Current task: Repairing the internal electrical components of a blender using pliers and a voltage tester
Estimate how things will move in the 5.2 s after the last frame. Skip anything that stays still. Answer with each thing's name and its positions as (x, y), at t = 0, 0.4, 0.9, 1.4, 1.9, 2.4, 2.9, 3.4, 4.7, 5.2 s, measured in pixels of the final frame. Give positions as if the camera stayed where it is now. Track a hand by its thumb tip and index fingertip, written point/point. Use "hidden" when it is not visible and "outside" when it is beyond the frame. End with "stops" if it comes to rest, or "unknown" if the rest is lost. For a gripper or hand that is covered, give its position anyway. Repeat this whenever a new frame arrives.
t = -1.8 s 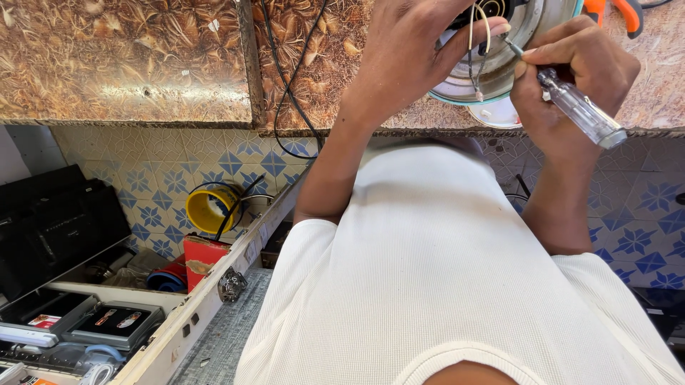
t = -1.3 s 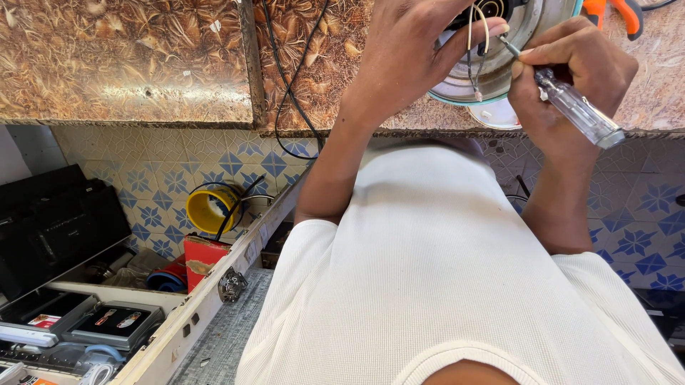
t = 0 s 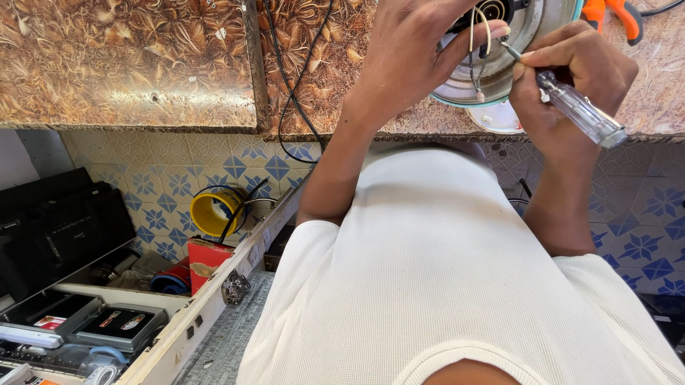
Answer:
left hand: (503, 25)/(485, 6) (502, 24)/(490, 4) (501, 24)/(489, 1) (502, 24)/(489, 0) (504, 22)/outside (504, 23)/outside (505, 21)/outside (503, 23)/outside (502, 24)/outside (503, 23)/outside

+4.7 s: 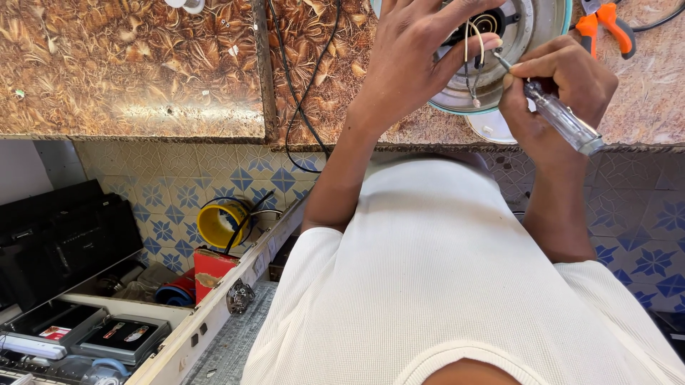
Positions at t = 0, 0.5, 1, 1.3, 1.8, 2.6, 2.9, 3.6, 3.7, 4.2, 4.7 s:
clear-handled voltage tester screwdriver: (551, 107) (555, 108) (556, 108) (554, 108) (557, 108) (556, 106) (552, 108) (559, 106) (558, 107) (568, 102) (605, 89)
right hand: (514, 72)/(520, 74) (515, 71)/(523, 72) (518, 71)/(528, 72) (514, 72)/(523, 72) (518, 73)/(527, 72) (516, 71)/(525, 71) (512, 70)/(519, 73) (520, 72)/(530, 70) (518, 70)/(530, 69) (517, 70)/(529, 69) (545, 70)/(559, 63)

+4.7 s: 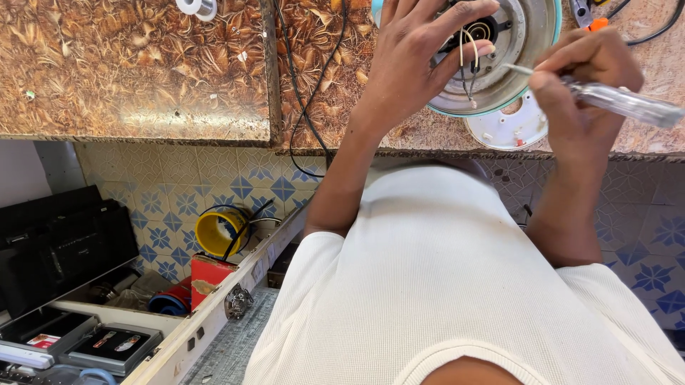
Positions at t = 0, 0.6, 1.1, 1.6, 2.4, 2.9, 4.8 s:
clear-handled voltage tester screwdriver: (597, 94) (511, 113) (521, 97) (513, 89) (552, 50) (504, 30) (436, 31)
teal appliance body with exposed metal base and wiring: (478, 40) (479, 38) (476, 36) (473, 37) (467, 23) (467, 23) (433, 28)
left hand: (490, 45)/(492, 8) (483, 38)/(489, 4) (486, 49)/(494, 16) (483, 52)/(493, 17) (469, 35)/outside (452, 25)/(473, 22) (216, 30)/(216, 22)
right hand: (541, 77)/(554, 70) (500, 80)/(483, 60) (506, 78)/(498, 79) (519, 90)/(494, 76) (491, 46)/(509, 45) (474, 16)/(491, 27) (401, 35)/(434, 33)

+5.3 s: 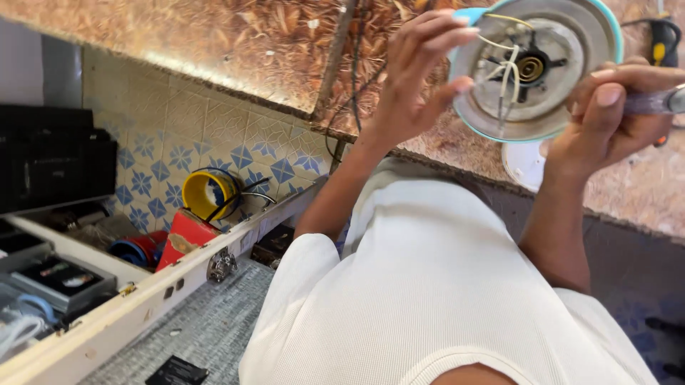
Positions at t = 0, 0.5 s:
clear-handled voltage tester screwdriver: (638, 103) (648, 117)
teal appliance body with exposed metal base and wiring: (533, 64) (537, 83)
left hand: (460, 79)/(464, 36) (520, 110)/(544, 65)
right hand: (611, 85)/(601, 86) (623, 99)/(605, 97)

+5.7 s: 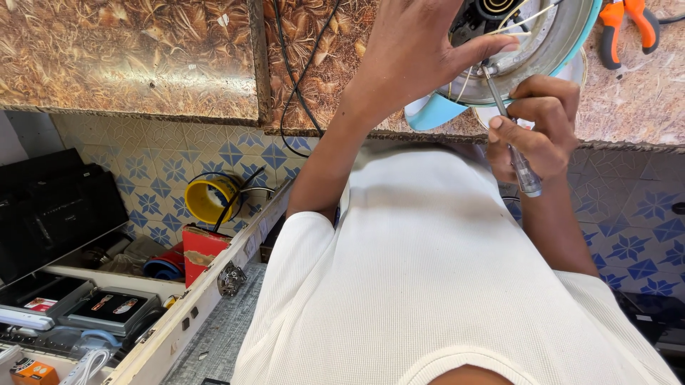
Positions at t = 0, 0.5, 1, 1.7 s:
clear-handled voltage tester screwdriver: (512, 139) (533, 128) (535, 132) (519, 133)
right hand: (497, 127)/(493, 119) (510, 127)/(515, 112) (510, 120)/(509, 115) (508, 113)/(497, 112)

